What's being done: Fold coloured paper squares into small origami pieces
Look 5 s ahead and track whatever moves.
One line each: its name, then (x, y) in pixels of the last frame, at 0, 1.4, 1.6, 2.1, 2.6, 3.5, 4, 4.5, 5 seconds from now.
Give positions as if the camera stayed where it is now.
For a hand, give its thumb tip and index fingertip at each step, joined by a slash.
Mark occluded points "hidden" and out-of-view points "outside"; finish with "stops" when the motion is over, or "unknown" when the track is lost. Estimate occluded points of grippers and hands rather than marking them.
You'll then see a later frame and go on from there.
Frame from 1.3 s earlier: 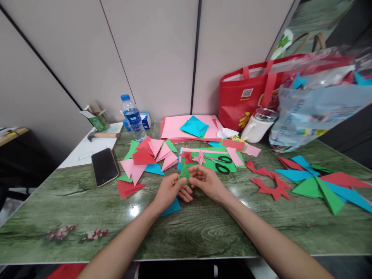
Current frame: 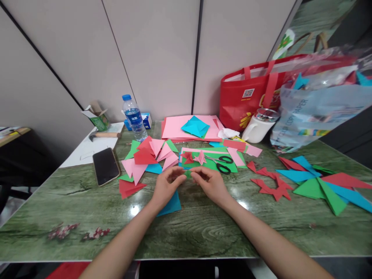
small green origami piece: (188, 174) (190, 169) (202, 159) (208, 162) stops
green paper square: (172, 146) (172, 146) (172, 146) (172, 146) (178, 155) (191, 174) (191, 174) (188, 177) (186, 182)
left hand: (187, 177)/(185, 174) (187, 178)/(185, 176) (175, 170)/(179, 169) (176, 155)/(182, 152) (173, 149)/(174, 152) (182, 178)/(190, 177) (187, 189)/(194, 188) (184, 175)/(183, 169) (183, 175)/(185, 175)
right hand: (191, 174)/(188, 175) (196, 168)/(196, 173) (209, 157)/(209, 161) (212, 156)/(210, 156) (215, 157)/(213, 152) (201, 162)/(198, 154) (188, 182)/(195, 171) (192, 175)/(190, 159) (190, 177)/(188, 174)

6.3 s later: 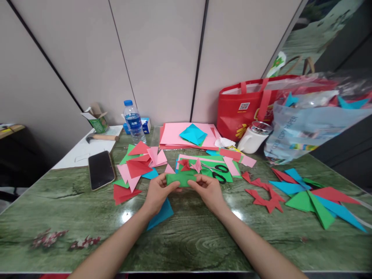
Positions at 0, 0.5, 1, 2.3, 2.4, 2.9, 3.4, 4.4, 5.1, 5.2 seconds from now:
left hand: (180, 183)/(177, 179) (177, 179)/(179, 177) (177, 179)/(177, 179) (177, 180)/(178, 179) (177, 181)/(178, 179) (178, 181)/(177, 181) (181, 189)/(186, 180) (182, 188)/(185, 178) (178, 184)/(180, 175) (180, 188)/(184, 179)
right hand: (188, 181)/(197, 188) (188, 182)/(190, 173) (189, 181)/(191, 176) (189, 180)/(191, 177) (189, 180)/(191, 177) (190, 180)/(191, 176) (189, 182)/(190, 177) (184, 193)/(186, 186) (191, 184)/(188, 180) (187, 192)/(185, 181)

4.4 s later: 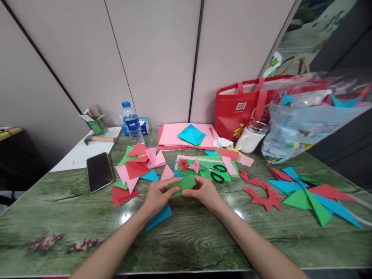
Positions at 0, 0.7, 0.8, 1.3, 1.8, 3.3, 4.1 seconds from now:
left hand: (180, 188)/(183, 179) (177, 185)/(179, 176) (179, 188)/(183, 179) (181, 194)/(185, 181) (179, 194)/(181, 177) (175, 180)/(174, 175) (178, 188)/(173, 166)
right hand: (182, 193)/(184, 186) (189, 185)/(186, 181) (185, 192)/(184, 181) (182, 192)/(183, 183) (183, 190)/(186, 179) (186, 190)/(183, 182) (185, 185)/(180, 180)

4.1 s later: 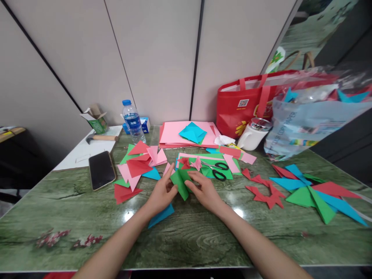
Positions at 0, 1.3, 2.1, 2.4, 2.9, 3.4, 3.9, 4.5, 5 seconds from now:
left hand: (180, 185)/(174, 163) (175, 186)/(186, 176) (182, 182)/(182, 175) (181, 183)/(181, 174) (181, 182)/(180, 172) (182, 183)/(182, 177) (182, 183)/(181, 178) (181, 183)/(181, 175) (182, 185)/(182, 180)
right hand: (186, 182)/(181, 178) (187, 181)/(190, 183) (186, 183)/(186, 178) (186, 182)/(186, 178) (186, 182)/(187, 179) (187, 181)/(189, 177) (186, 182)/(190, 177) (186, 181)/(187, 178) (186, 182)/(187, 180)

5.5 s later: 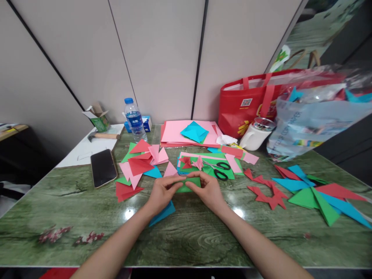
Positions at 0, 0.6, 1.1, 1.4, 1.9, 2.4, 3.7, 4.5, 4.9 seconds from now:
green paper square: (188, 184) (189, 184) (186, 181) (186, 182) (184, 181) (183, 182) (183, 176) (182, 181) (183, 178)
left hand: (183, 184)/(188, 179) (182, 184)/(188, 181) (179, 180)/(182, 175) (179, 181)/(183, 177) (183, 188)/(178, 165) (182, 189)/(178, 169) (182, 184)/(175, 168) (180, 179)/(176, 168) (179, 180)/(171, 157)
right hand: (187, 183)/(188, 178) (182, 191)/(190, 186) (187, 188)/(192, 185) (186, 188)/(187, 184) (185, 185)/(189, 182) (184, 186)/(188, 184) (190, 183)/(192, 170) (186, 181)/(180, 178) (193, 173)/(189, 171)

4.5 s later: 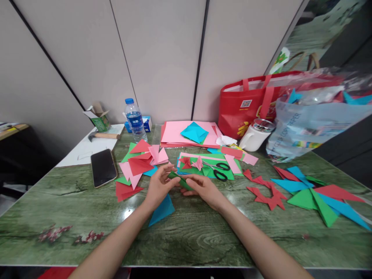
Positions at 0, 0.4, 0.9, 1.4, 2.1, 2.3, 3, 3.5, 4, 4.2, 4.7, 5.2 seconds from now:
green paper square: (181, 181) (183, 178) (185, 176) (185, 173) (184, 174) (184, 174) (183, 176) (183, 180) (183, 180) (184, 178) (188, 173) (185, 174)
left hand: (180, 179)/(176, 168) (179, 180)/(171, 158) (175, 185)/(188, 178) (183, 188)/(188, 187) (183, 187)/(182, 178) (183, 185)/(180, 179) (184, 185)/(180, 177) (184, 188)/(178, 180) (184, 186)/(178, 180) (184, 187)/(180, 181) (181, 185)/(178, 163) (180, 180)/(169, 160)
right hand: (186, 181)/(180, 178) (193, 173)/(189, 171) (194, 177)/(189, 174) (192, 181)/(188, 175) (185, 187)/(188, 176) (184, 187)/(188, 177) (184, 188)/(187, 178) (183, 190)/(185, 177) (186, 192)/(182, 186) (183, 190)/(183, 186) (186, 184)/(189, 183) (183, 188)/(185, 179)

